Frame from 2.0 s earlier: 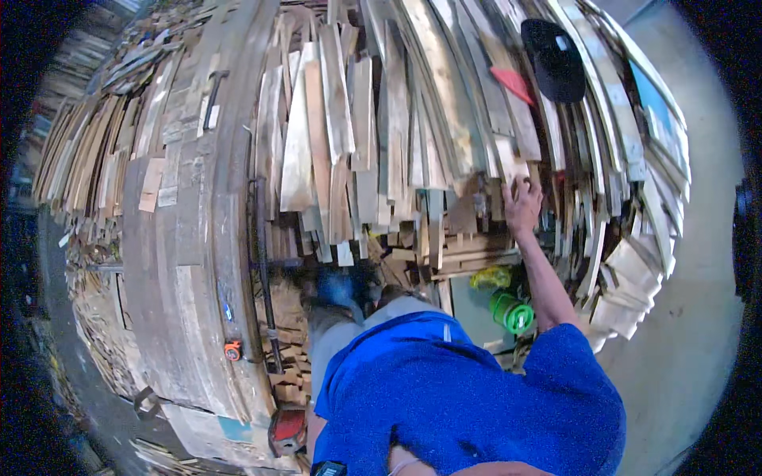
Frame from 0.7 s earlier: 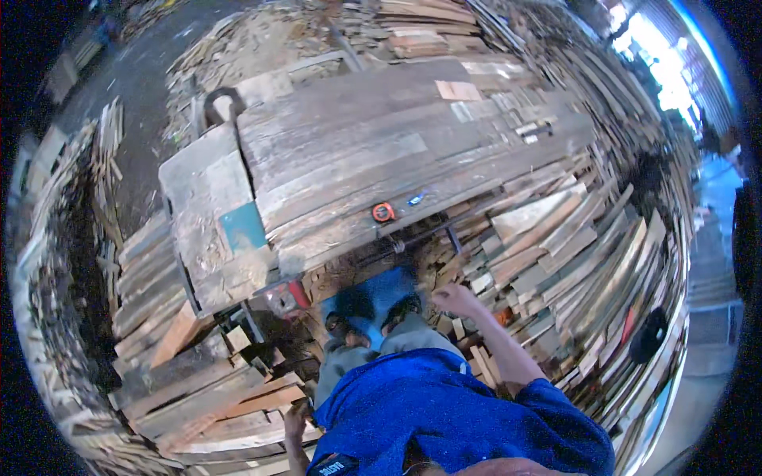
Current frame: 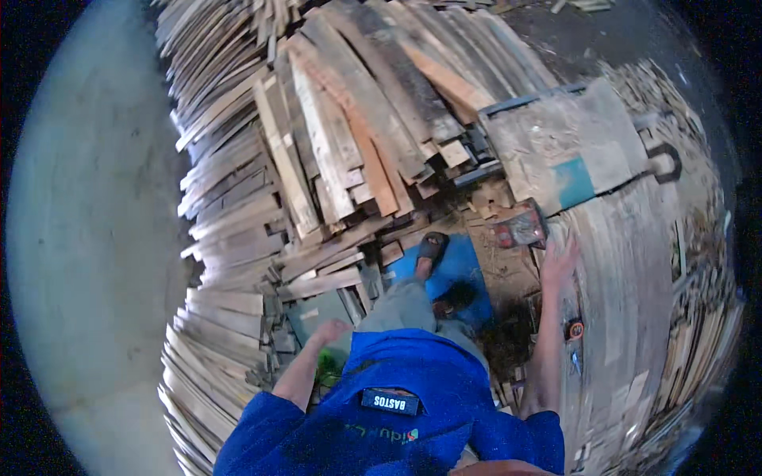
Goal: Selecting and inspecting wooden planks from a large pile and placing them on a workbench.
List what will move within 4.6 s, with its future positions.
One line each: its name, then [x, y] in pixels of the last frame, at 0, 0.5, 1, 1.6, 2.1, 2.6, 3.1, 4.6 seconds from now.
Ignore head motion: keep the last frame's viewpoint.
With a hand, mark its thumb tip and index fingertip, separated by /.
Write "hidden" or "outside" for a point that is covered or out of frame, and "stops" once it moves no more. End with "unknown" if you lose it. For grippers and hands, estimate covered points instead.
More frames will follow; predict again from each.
long pale yellow wooden plank: [283, 155] [283, 155] [283, 155] [270, 135] [257, 114] [293, 119] [350, 162] [660, 378]
left hand: [351, 328]/[352, 327] [373, 326]/[372, 330] [341, 235]/[329, 240] [352, 211]/[334, 213] [348, 163]/[353, 169] [421, 213]/[423, 214] [396, 209]/[405, 218] [572, 348]/[572, 342]
right hand: [556, 244]/[578, 233] [548, 217]/[567, 208] [544, 221]/[571, 208] [549, 226]/[576, 214] [550, 218]/[573, 216] [407, 172]/[425, 156] [446, 224]/[460, 235] [583, 360]/[581, 362]

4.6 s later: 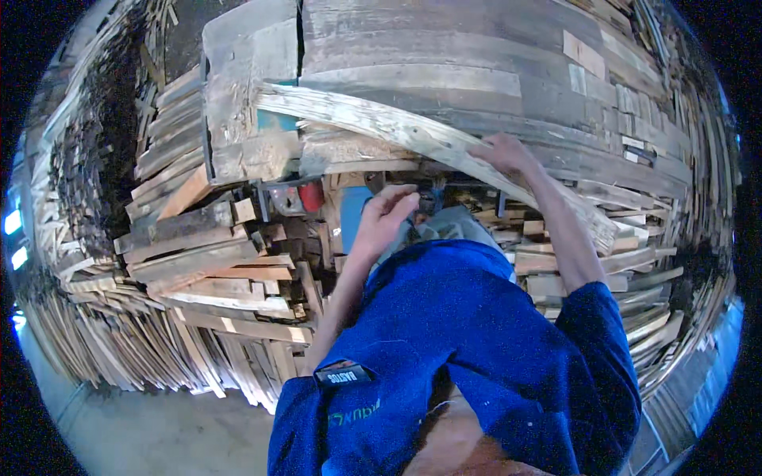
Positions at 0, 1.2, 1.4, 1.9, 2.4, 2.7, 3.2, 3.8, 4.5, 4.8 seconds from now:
long pale yellow wooden plank: [435, 139] [484, 71] [481, 89] [451, 92] [421, 91] [417, 95] [426, 90] [429, 89] [429, 84] [439, 88]
left hand: [414, 198]/[414, 188] [440, 83]/[428, 62] [442, 120]/[432, 92] [300, 136]/[285, 136] [293, 154]/[284, 160] [294, 152]/[284, 157] [295, 150]/[287, 156] [299, 146]/[292, 150] [288, 130]/[281, 134] [281, 130]/[275, 132]
right hand: [470, 151]/[482, 144] [497, 87]/[502, 75] [490, 115]/[496, 98] [460, 86]/[469, 80] [438, 89]/[453, 79] [437, 92]/[452, 78] [444, 91]/[459, 72] [447, 91]/[460, 80] [454, 82]/[470, 73] [459, 84]/[477, 75]

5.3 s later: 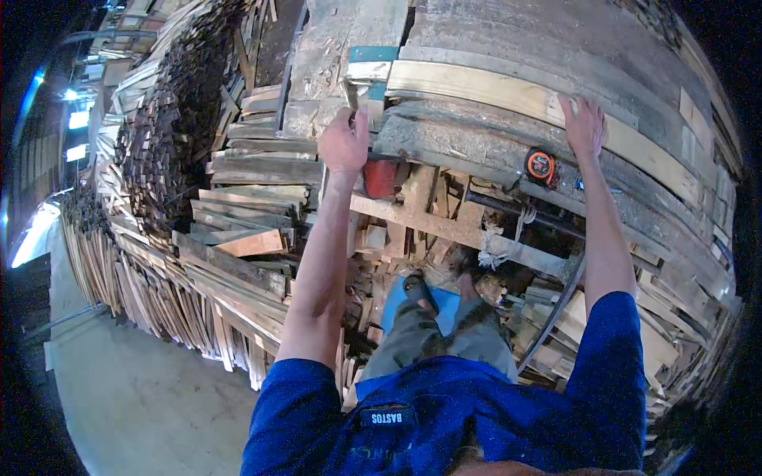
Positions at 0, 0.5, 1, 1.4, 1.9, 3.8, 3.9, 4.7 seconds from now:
long pale yellow wooden plank: [548, 105] [544, 109] [537, 116] [529, 117] [533, 113] [567, 101] [566, 105] [559, 117]
small whitish wood offcut: [369, 73] [369, 73] [373, 93] [356, 108] [342, 121] hidden hidden hidden
left hand: [363, 111]/[354, 121] [357, 116]/[342, 107] [351, 126]/[366, 84] [361, 133]/[360, 106] [336, 136]/[327, 131] [542, 99]/[511, 88] [543, 104]/[513, 93] [540, 116]/[510, 107]
right hand: [562, 100]/[577, 96] [558, 102]/[569, 97] [561, 109]/[569, 102] [561, 117]/[568, 107] [549, 108]/[559, 103] [625, 111]/[636, 101] [621, 118]/[634, 109] [610, 130]/[626, 124]

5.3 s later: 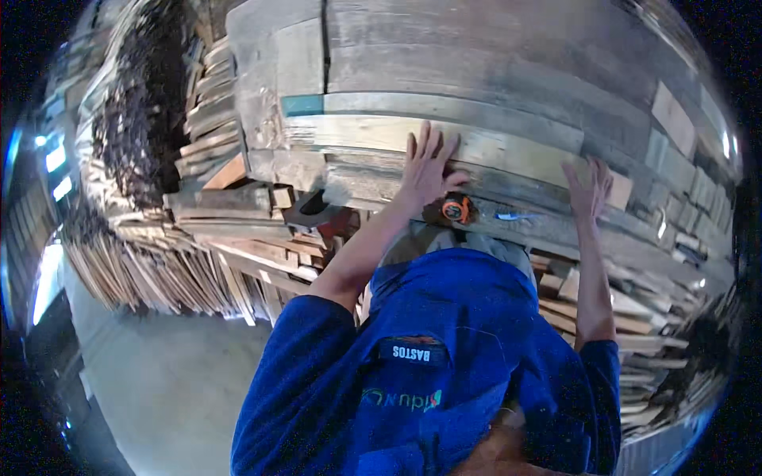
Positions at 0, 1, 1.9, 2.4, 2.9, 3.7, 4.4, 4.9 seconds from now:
long pale yellow wooden plank: [467, 145] [475, 134] [493, 136] [493, 130] [486, 115] [490, 141] [478, 145] [493, 146]
small pale wood offcut: hidden hidden [303, 124] [303, 124] [303, 124] [306, 137] [323, 275] hidden
left hand: [465, 177]/[453, 133] [461, 184]/[452, 141] [462, 184]/[453, 139] [465, 184]/[455, 138] [399, 135]/[386, 105] [306, 148]/[293, 125] [317, 272]/[327, 244] outside
right hand: [569, 168]/[590, 157] [583, 160]/[601, 154] [589, 159]/[612, 156] [597, 154]/[620, 153] [588, 153]/[601, 147] [605, 169]/[616, 160] [578, 157]/[586, 157] [576, 163]/[599, 153]

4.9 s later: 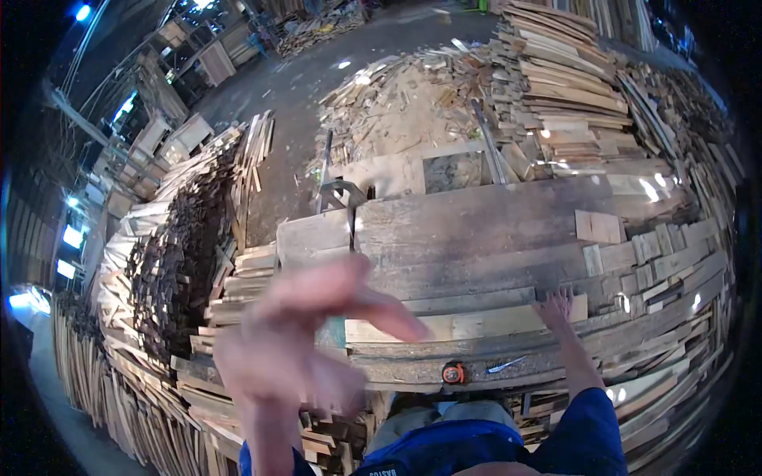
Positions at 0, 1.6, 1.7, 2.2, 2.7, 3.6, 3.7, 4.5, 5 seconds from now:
dark grey-brown wooden plank: hidden hidden [253, 450] [253, 450] [260, 458] [270, 459] [285, 473] [311, 461] [370, 423]
left hand: [336, 408]/[390, 348] outside outside outside outside/[296, 473] [301, 462]/[308, 459] [324, 468]/[330, 467] [286, 471]/[289, 470] [325, 435]/[314, 427]
right hand: [535, 307]/[550, 291] [246, 306]/[252, 298] [283, 351]/[282, 334] [314, 369]/[323, 358] [313, 367]/[322, 363] [303, 398]/[301, 387] [301, 442]/[302, 427] [326, 449]/[338, 439] [405, 407]/[418, 393]

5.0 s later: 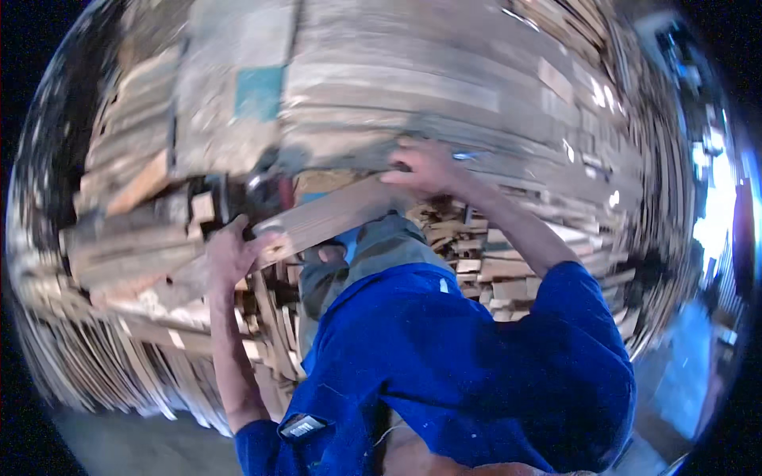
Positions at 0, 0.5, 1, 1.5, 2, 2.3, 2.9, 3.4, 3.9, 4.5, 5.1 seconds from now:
dark grey-brown wooden plank: [321, 217] [398, 113] [420, 122] [423, 121] [424, 108] [437, 126] [546, 194] hidden hidden hidden hidden
left hand: [280, 233]/[254, 229] [411, 97]/[381, 87] [432, 109]/[406, 98] [435, 111]/[411, 103] [433, 105]/[417, 87] [433, 149]/[432, 139] [424, 163]/[419, 159] [415, 175]/[409, 169] [314, 246]/[310, 251] [244, 302]/[251, 306] [227, 312]/[236, 323]
right hand: [390, 180]/[401, 165] [467, 112]/[483, 100] [478, 123]/[493, 113] [480, 125]/[495, 114] [483, 122]/[498, 111] [488, 126]/[492, 125] [573, 194]/[554, 188] [669, 201]/[663, 204] [304, 151]/[305, 140] [246, 151]/[262, 137] [256, 148]/[272, 139]

